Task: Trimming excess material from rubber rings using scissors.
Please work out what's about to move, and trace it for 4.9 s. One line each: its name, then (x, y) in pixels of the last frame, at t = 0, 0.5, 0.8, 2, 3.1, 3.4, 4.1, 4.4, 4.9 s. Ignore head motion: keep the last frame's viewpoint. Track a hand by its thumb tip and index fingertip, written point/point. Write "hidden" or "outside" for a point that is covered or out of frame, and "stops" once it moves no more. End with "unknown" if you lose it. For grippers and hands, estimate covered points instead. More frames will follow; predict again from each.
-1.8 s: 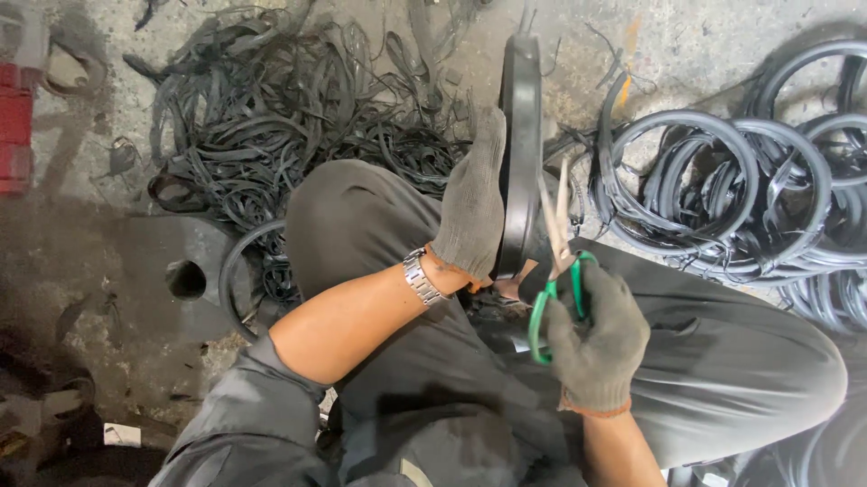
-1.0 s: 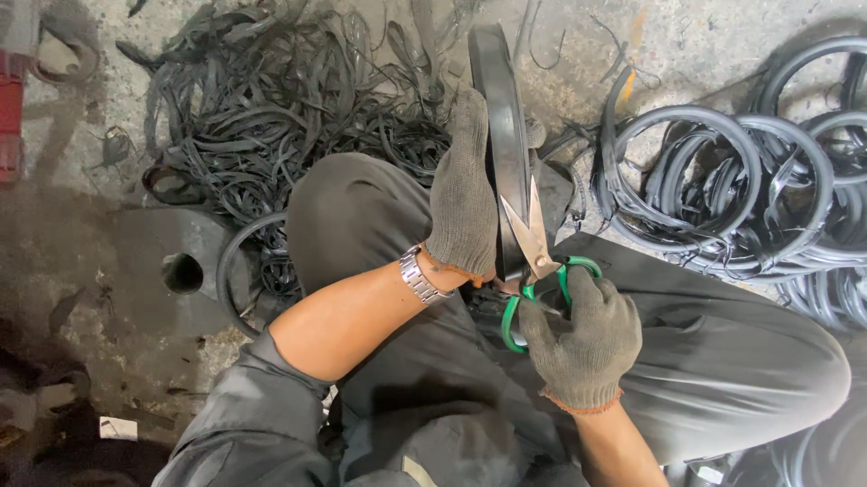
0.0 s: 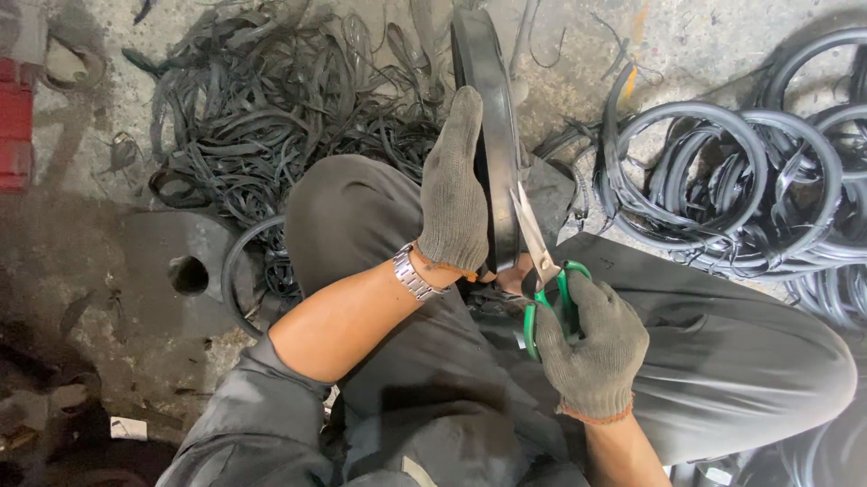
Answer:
black rubber ring: (492, 141) (475, 124) (483, 126) (499, 130) (538, 216) (538, 179) (476, 134) (484, 137) (494, 132)
green-handled scissors: (545, 266) (537, 267) (536, 264) (546, 250) (630, 226) (569, 244) (539, 264) stops
left hand: (463, 117)/(491, 106) (435, 107)/(469, 82) (458, 100)/(495, 103) (501, 143)/(507, 118) (528, 185)/(541, 178) (513, 161)/(516, 132) (441, 109)/(466, 78) (448, 94)/(495, 97) (475, 106)/(501, 103)
right hand: (538, 303)/(565, 281) (524, 303)/(564, 280) (523, 301)/(558, 285) (532, 289)/(563, 277) (621, 255)/(614, 238) (570, 279)/(583, 249) (530, 300)/(565, 273) stops

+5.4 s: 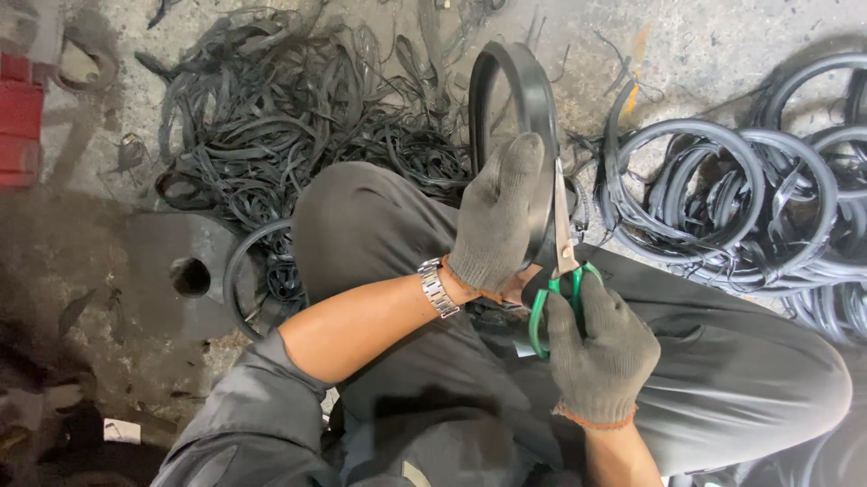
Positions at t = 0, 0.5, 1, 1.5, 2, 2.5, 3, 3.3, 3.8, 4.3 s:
black rubber ring: (516, 152) (531, 199) (500, 153) (497, 161) (504, 154) (507, 151) (513, 154) (503, 160) (510, 155) (514, 159)
green-handled scissors: (565, 256) (600, 247) (552, 275) (546, 282) (549, 282) (554, 278) (556, 273) (553, 273) (553, 269) (557, 266)
left hand: (530, 155)/(545, 147) (523, 159)/(538, 155) (473, 107)/(518, 116) (481, 132)/(478, 90) (486, 130)/(510, 125) (512, 147)/(518, 116) (507, 158)/(528, 143) (485, 127)/(529, 126) (507, 141)/(537, 161) (530, 160)/(545, 156)
right hand: (554, 295)/(578, 272) (597, 280)/(611, 262) (548, 314)/(566, 289) (537, 317)/(573, 290) (536, 314)/(572, 291) (541, 312)/(574, 293) (542, 309)/(570, 294) (543, 307)/(575, 288) (538, 305)/(571, 283) (538, 302)/(573, 281)

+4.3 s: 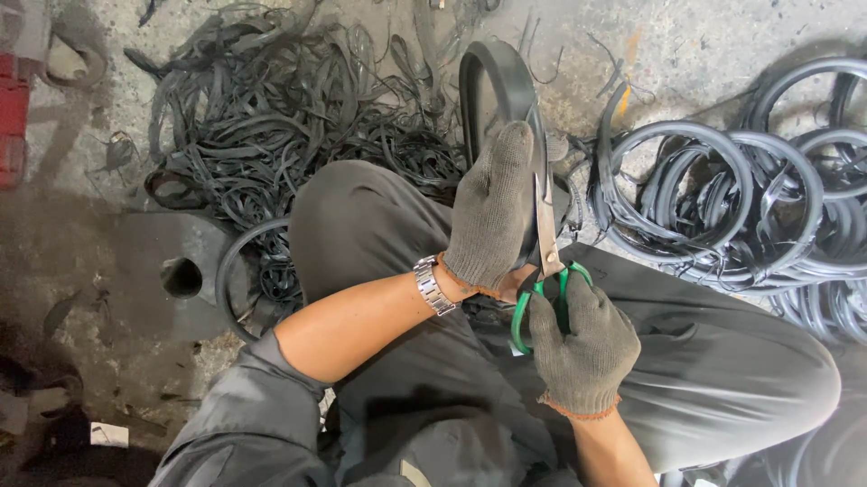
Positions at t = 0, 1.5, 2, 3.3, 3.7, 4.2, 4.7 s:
black rubber ring: (507, 153) (532, 191) (513, 154) (507, 152) (513, 154) (509, 153) (516, 173)
green-handled scissors: (550, 260) (570, 256) (547, 260) (548, 259) (546, 257) (552, 258) (605, 238)
left hand: (522, 153)/(537, 150) (507, 161)/(529, 146) (489, 130)/(514, 116) (490, 137)/(523, 137) (498, 161)/(506, 134) (510, 157)/(519, 133) (498, 140)/(517, 126)
right hand: (532, 295)/(566, 274) (564, 293)/(583, 266) (524, 297)/(571, 274) (548, 295)/(563, 273) (526, 299)/(571, 269) (546, 294)/(557, 278) (589, 272)/(604, 255)

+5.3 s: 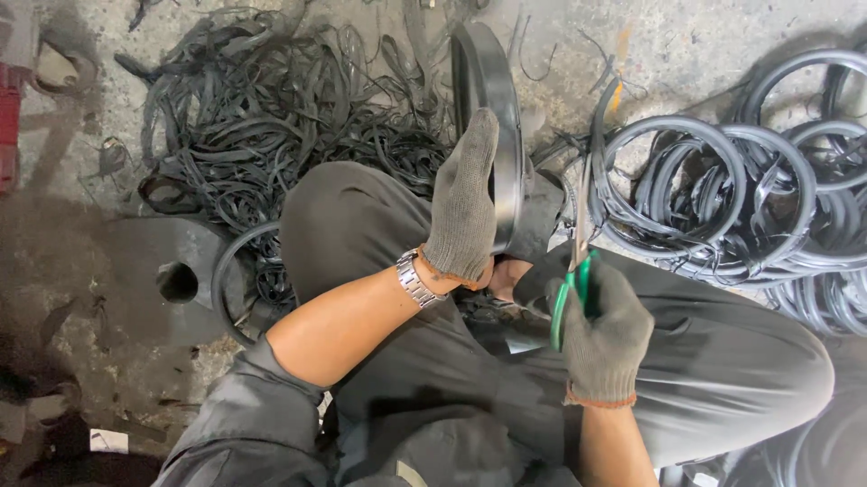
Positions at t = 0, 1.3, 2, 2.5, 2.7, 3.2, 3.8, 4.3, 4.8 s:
black rubber ring: (494, 138) (502, 144) (509, 160) (497, 137) (499, 141) (520, 162) (514, 152) (504, 147) (511, 156)
green-handled scissors: (578, 253) (544, 256) (546, 261) (539, 264) (536, 262) (545, 257) stops
left hand: (483, 140)/(499, 116) (506, 181)/(496, 133) (493, 145)/(522, 128) (477, 126)/(490, 105) (475, 117)/(511, 114) (502, 152)/(519, 134) (507, 172)/(508, 132) (495, 164)/(505, 132) (495, 135)/(528, 139)
right hand: (560, 284)/(581, 266) (528, 297)/(563, 275) (529, 294)/(563, 277) (524, 303)/(558, 285) (520, 299)/(561, 278) (519, 291)/(561, 285) (525, 294)/(567, 272) (535, 297)/(565, 290) (531, 297)/(566, 284)

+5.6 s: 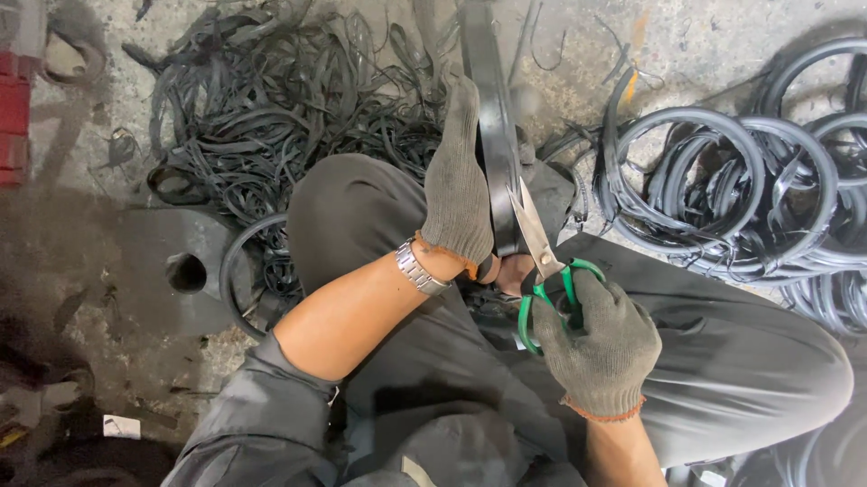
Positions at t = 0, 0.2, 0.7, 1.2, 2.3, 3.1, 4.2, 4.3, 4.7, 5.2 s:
black rubber ring: (492, 127) (490, 127) (488, 121) (492, 123) (524, 140) (515, 145) (492, 133) (494, 134) (501, 133) (507, 134)
green-handled scissors: (545, 261) (544, 264) (545, 260) (544, 260) (580, 233) (568, 249) (542, 262) (542, 261) (548, 254) (556, 250)
left hand: (469, 114)/(498, 100) (466, 112)/(494, 85) (475, 127)/(477, 85) (467, 119)/(501, 107) (526, 156)/(549, 142) (488, 99)/(541, 118) (464, 109)/(505, 115) (469, 108)/(508, 116) (492, 131)/(511, 112) (507, 148)/(523, 130)
right hand: (533, 301)/(574, 278) (533, 305)/(574, 279) (534, 295)/(572, 272) (534, 294)/(571, 273) (578, 268)/(597, 249) (564, 290)/(586, 261) (529, 297)/(567, 272) (529, 296)/(567, 272) (534, 293)/(567, 276) (542, 290)/(572, 281)

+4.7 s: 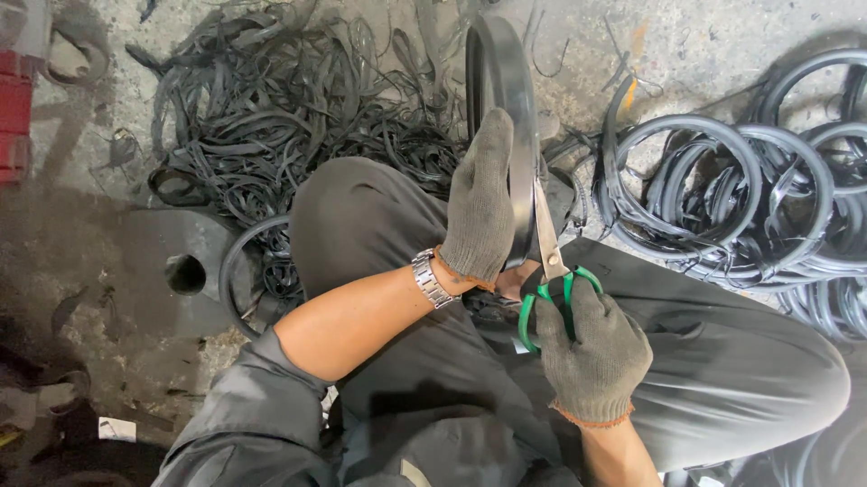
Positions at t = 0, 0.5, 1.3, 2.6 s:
black rubber ring: (508, 141) (515, 142) (530, 179) (520, 153)
green-handled scissors: (553, 262) (561, 259) (623, 249) (590, 243)
left hand: (499, 139)/(518, 120) (514, 156)/(529, 138) (513, 172)/(550, 171) (499, 138)/(539, 156)
right hand: (538, 300)/(571, 284) (546, 298)/(576, 289) (612, 279)/(617, 264) (584, 276)/(596, 258)

